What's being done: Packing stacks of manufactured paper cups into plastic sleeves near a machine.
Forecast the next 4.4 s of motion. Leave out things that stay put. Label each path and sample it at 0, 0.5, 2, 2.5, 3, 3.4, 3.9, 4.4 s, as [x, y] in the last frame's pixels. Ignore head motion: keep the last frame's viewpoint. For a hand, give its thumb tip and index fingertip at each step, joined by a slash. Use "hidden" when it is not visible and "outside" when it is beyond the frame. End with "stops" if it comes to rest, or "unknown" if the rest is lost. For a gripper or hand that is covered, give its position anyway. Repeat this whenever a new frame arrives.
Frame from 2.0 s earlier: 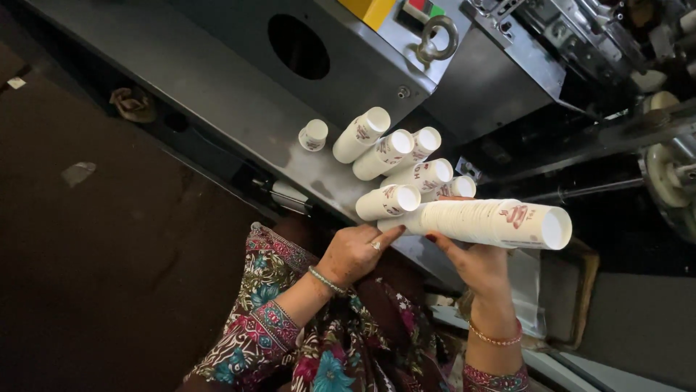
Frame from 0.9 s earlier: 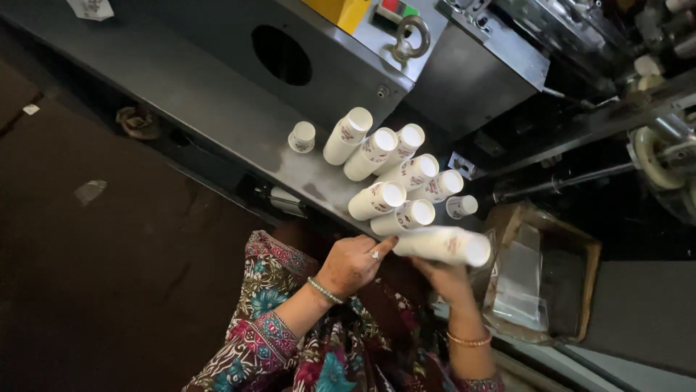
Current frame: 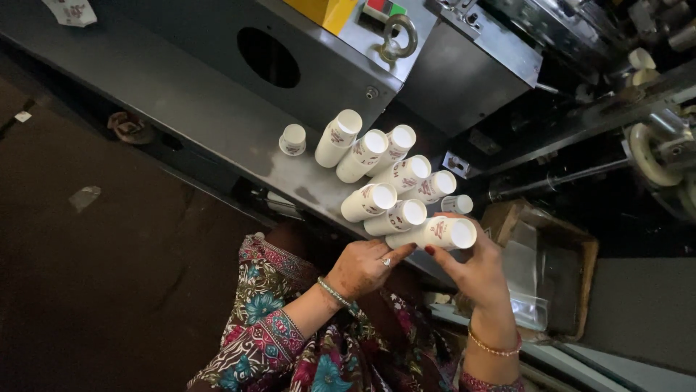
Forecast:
short paper cup stack: hidden [466, 225] [473, 204] stops
clear plastic sleeve: hidden hidden hidden hidden [516, 265] [468, 339] [492, 370] [439, 369]
left hand: [395, 258]/[414, 244] [397, 251]/[412, 239] [405, 296]/[428, 280] unknown
right hand: [430, 249]/[443, 218] [443, 238]/[458, 210] [469, 215]/[487, 196] [500, 262]/[509, 249] [525, 260]/[531, 261] [481, 321]/[476, 323] [412, 314]/[413, 304] [431, 309]/[428, 306]

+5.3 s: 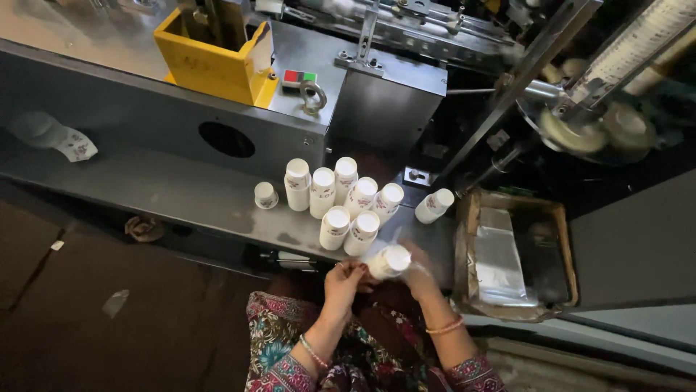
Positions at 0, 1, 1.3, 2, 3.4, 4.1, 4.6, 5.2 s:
tall paper cup stack: [387, 262] [422, 374] outside hidden hidden hidden hidden hidden
paper cup stack: [387, 203] [387, 203] [387, 203] [387, 203] [385, 202] [383, 241] stops
clear plastic sleeve: [389, 253] [401, 360] outside hidden hidden hidden hidden hidden
clear plastic sleeve: hidden hidden hidden [495, 250] [396, 342] [408, 334] [401, 335] [412, 279]
left hand: [363, 266]/[364, 265] [389, 356]/[391, 334] [377, 308]/[380, 304] [380, 304]/[382, 304] [391, 302]/[375, 309] [385, 306]/[398, 294] [383, 299]/[380, 303] [374, 256]/[380, 254]
right hand: [394, 252]/[391, 243] [422, 383]/[426, 360] [538, 377]/[545, 382] [477, 253]/[475, 242] [383, 210]/[388, 194] [404, 293]/[399, 278] [414, 292]/[411, 299] [412, 241]/[410, 243]

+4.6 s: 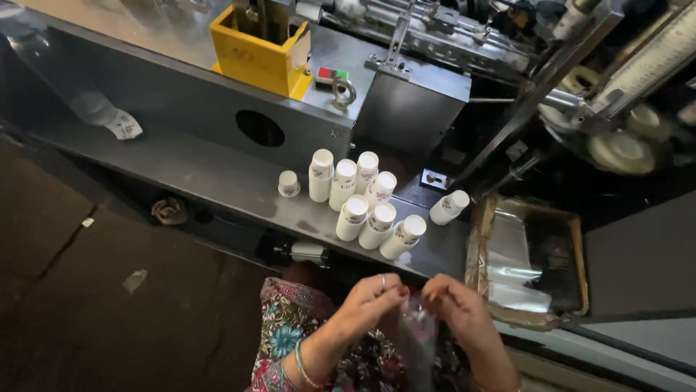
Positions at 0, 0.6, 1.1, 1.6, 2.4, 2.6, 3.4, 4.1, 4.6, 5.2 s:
paper cup stack: [402, 236] [402, 236] [394, 262] [415, 333] hidden hidden hidden hidden hidden hidden
clear plastic sleeve: [418, 332] [432, 279] [392, 276] [411, 327] hidden hidden hidden hidden hidden hidden
clear plastic sleeve: hidden hidden hidden hidden hidden hidden hidden [423, 315] [406, 322] [397, 346]
left hand: [402, 295]/[399, 299] [397, 253]/[402, 252] [370, 264]/[370, 262] [399, 280]/[406, 269] [397, 284]/[400, 287] [395, 286]/[397, 289] [382, 283]/[384, 285] [395, 278]/[401, 285] [396, 287]/[393, 294] [403, 304]/[399, 307]
right hand: [432, 292]/[429, 299] [434, 243]/[431, 245] [402, 258]/[402, 252] [411, 293]/[412, 284] [577, 310]/[570, 302] [562, 261]/[559, 255] [546, 252]/[544, 244] [443, 314]/[435, 312] [450, 296]/[441, 287] [481, 261]/[477, 248]

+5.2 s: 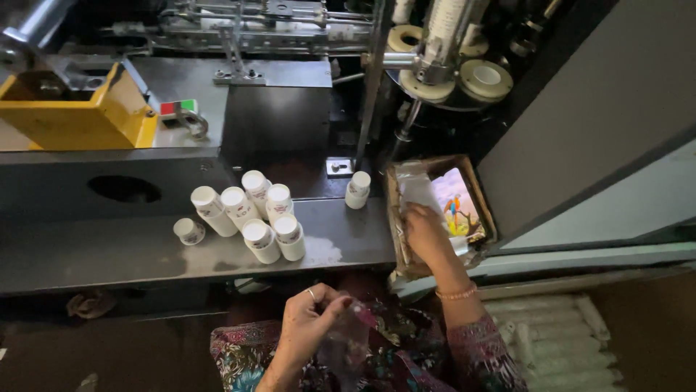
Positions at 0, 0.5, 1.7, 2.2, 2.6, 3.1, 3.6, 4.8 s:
paper cup stack: [280, 201] [280, 201] [317, 232] [314, 244] [309, 243] [309, 243] [309, 243] [336, 328]
clear plastic sleeve: [350, 343] [358, 330] [340, 347] [339, 351] [342, 329] [368, 308] [351, 259] [341, 317]
left hand: [343, 301]/[340, 305] [332, 304]/[334, 301] [342, 309]/[333, 311] [340, 313]/[338, 310] [335, 301]/[334, 272] [351, 303]/[349, 301] [306, 253]/[313, 251] [364, 308]/[361, 285]
right hand: [410, 224]/[402, 214] [316, 207]/[313, 198] [333, 234]/[341, 221] [323, 248]/[332, 232] [340, 313]/[330, 291] [361, 280]/[360, 278] [338, 213]/[337, 215] [365, 308]/[367, 297]

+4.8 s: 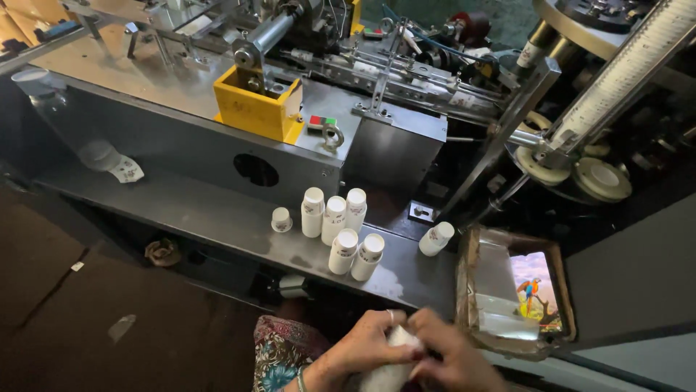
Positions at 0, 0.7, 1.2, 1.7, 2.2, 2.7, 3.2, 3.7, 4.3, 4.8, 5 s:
paper cup stack: [368, 257] [375, 233] stops
long paper cup stack: [609, 76] [609, 76] outside [519, 163] [406, 267] [406, 261] [400, 265] [381, 253] [398, 243] [451, 229] [435, 246]
left hand: [419, 357]/[417, 334] [391, 271]/[386, 272] [393, 268]/[391, 270] [392, 265]/[390, 266] [337, 238]/[364, 233] [384, 306]/[375, 285] [365, 291]/[362, 283] [352, 290]/[358, 273] [356, 290]/[361, 278] [357, 303]/[362, 285] [359, 303]/[364, 288]
right hand: [418, 358]/[424, 347] [602, 233]/[588, 226] [631, 39]/[675, 4] [687, 63]/outside [439, 308]/[443, 277] [430, 265]/[432, 235] [397, 283]/[396, 257] [385, 273]/[393, 252] [396, 265]/[404, 241] [447, 247]/[461, 230] [436, 264]/[450, 242]

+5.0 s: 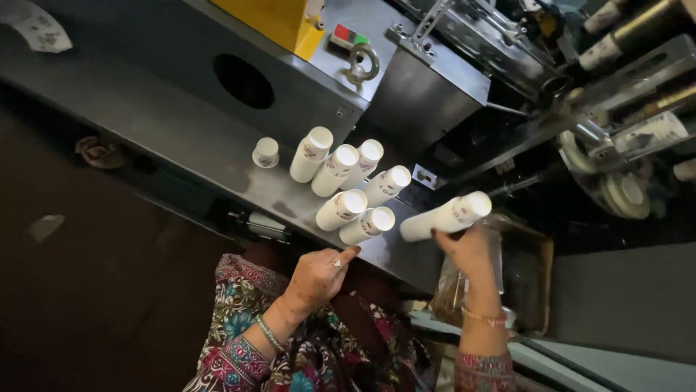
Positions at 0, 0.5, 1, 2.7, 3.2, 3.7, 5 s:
long paper cup stack: [446, 217] [401, 240] [403, 241] [388, 247] stops
left hand: [346, 262]/[357, 248] [357, 265]/[372, 251] [366, 267]/[383, 251] unknown
right hand: [434, 231]/[454, 210] [391, 260]/[403, 240] [402, 258]/[415, 232] [463, 259]/[467, 244] [465, 260]/[469, 246] [467, 261]/[473, 246] [386, 324]/[391, 304]

